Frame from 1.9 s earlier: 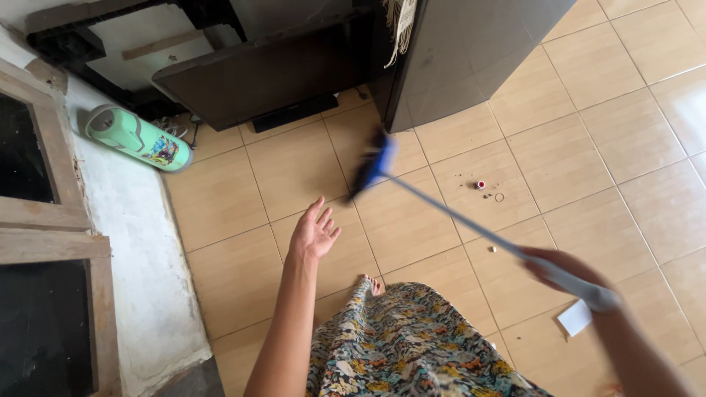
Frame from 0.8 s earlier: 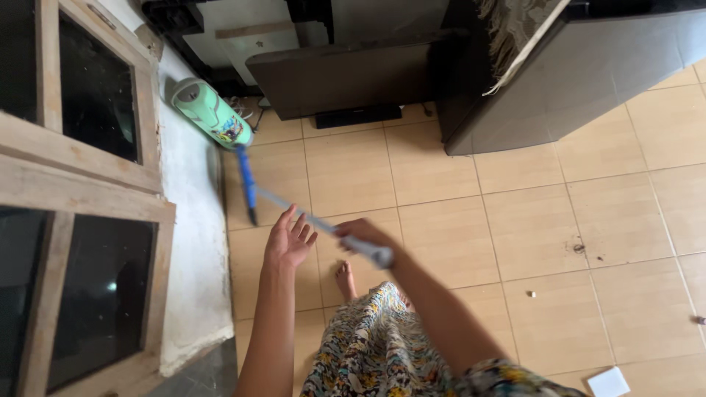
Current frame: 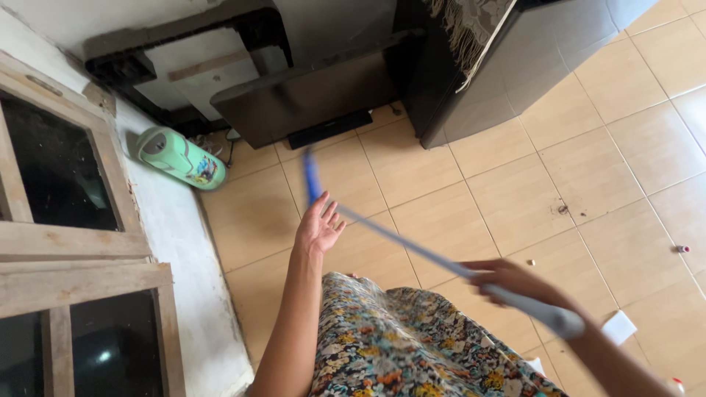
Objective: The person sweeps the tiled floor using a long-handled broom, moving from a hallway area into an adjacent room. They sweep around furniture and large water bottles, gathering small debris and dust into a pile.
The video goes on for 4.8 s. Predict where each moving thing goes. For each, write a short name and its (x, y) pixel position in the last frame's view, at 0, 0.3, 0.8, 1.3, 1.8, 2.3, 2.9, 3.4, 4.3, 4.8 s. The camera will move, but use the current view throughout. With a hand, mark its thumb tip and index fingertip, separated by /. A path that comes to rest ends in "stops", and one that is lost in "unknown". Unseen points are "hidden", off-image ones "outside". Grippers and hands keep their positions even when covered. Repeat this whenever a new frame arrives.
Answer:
blue broom with long grey handle: (425, 254) (347, 233) (639, 287) (623, 283) (572, 240) (680, 186) (461, 308) (443, 317) (375, 245) (366, 351)
left hand: (326, 195)/(326, 194) (334, 182)/(331, 180) (432, 183)/(418, 185) (507, 187)/(488, 185) (486, 193)/(465, 193) (453, 203)/(435, 202) (368, 269)/(359, 266) (309, 322)/(317, 311) (350, 353)/(345, 339) outside
right hand: (471, 279)/(460, 268) (384, 241)/(375, 243) outside/(690, 316) (674, 325)/(652, 308) (629, 254)/(610, 256) (704, 199)/(703, 208) (516, 311)/(494, 309) (494, 313)/(482, 314) (414, 251)/(413, 244) (403, 338)/(398, 325)

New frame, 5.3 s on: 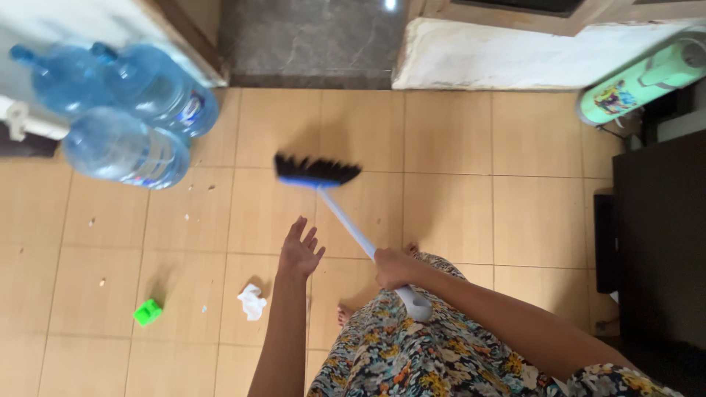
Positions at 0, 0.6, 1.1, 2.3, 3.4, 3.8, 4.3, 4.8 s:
blue broom with long grey handle: (359, 235) (422, 270) (432, 263) (470, 361) outside outside outside (392, 290)
left hand: (298, 223)/(306, 218) (271, 283)/(281, 271) (287, 325)/(294, 311) (283, 394)/(289, 371) outside/(250, 382) outside outside (165, 362)/(177, 337)
right hand: (382, 278)/(387, 267) (494, 308)/(486, 288) (458, 301)/(462, 298) (464, 396)/outside outside outside outside (408, 309)/(406, 310)

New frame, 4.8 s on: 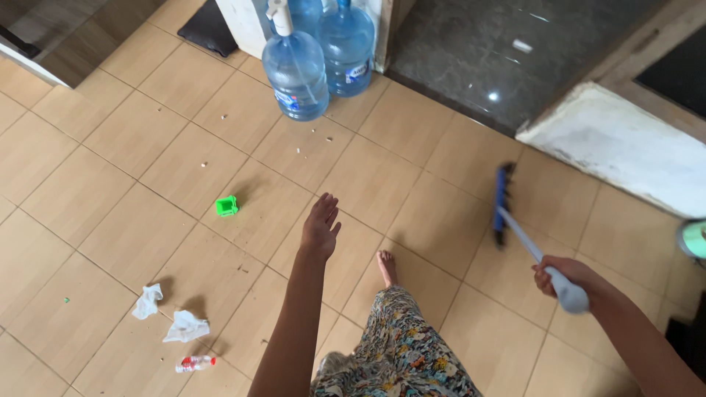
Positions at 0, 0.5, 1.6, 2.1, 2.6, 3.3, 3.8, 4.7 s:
blue broom with long grey handle: (529, 245) (444, 118) (382, 120) (333, 155) (151, 216) (265, 136) (128, 196) (174, 119)
green plastic toy block: (226, 206) (226, 206) (226, 206) (226, 206) (70, 226) outside stops
left hand: (326, 201)/(327, 195) (317, 125)/(312, 129) (275, 136)/(275, 138) (201, 189)/(205, 187) (156, 222)/(164, 218) (163, 186)/(170, 183) (101, 216)/(110, 213) (84, 136)/(89, 140)
right hand: (540, 265)/(533, 268) (442, 149)/(444, 154) (445, 117)/(442, 126) (343, 179)/(349, 182) (183, 220)/(185, 223) (276, 150)/(280, 152) (154, 189)/(151, 202) (171, 147)/(172, 147)

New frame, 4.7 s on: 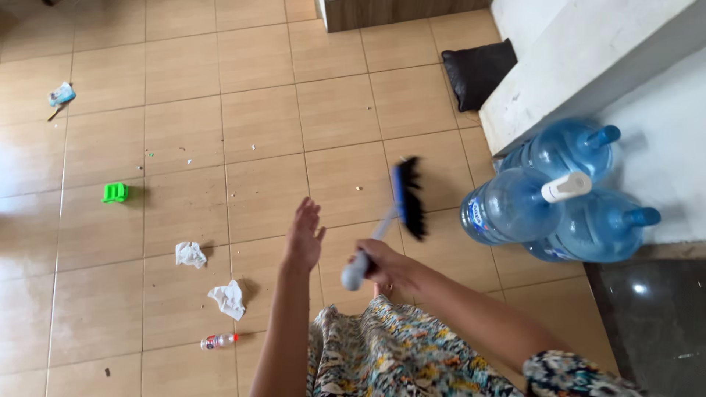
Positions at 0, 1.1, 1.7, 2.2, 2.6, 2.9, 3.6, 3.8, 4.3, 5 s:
blue broom with long grey handle: (383, 227) (397, 136) (302, 97) (428, 70) (323, 58) outside outside outside (408, 115) (318, 256)
left hand: (307, 210)/(307, 198) (281, 102)/(284, 103) (256, 69)/(266, 70) (270, 48)/(281, 49) (266, 26)/(275, 27) outside outside outside (459, 11)/(464, 36) (424, 170)/(428, 190)
right hand: (357, 250)/(358, 250) (366, 177)/(366, 170) (351, 102)/(332, 113) (424, 88)/(426, 94) (320, 84)/(320, 88) outside/(375, 6) outside outside (390, 153)/(385, 145) (274, 253)/(280, 248)

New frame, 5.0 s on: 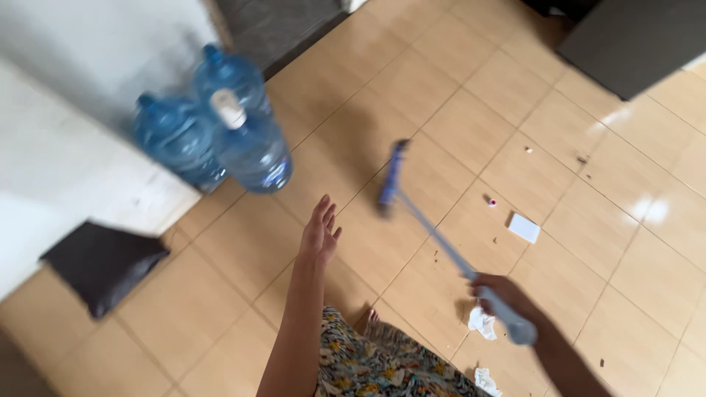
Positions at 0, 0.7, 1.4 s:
blue broom with long grey handle: (443, 243) (494, 216) (481, 143)
left hand: (324, 201)/(326, 196) (403, 105)/(401, 111) (462, 81)/(457, 92)
right hand: (475, 276)/(463, 278) (524, 246)/(520, 257) (488, 179)/(483, 182)

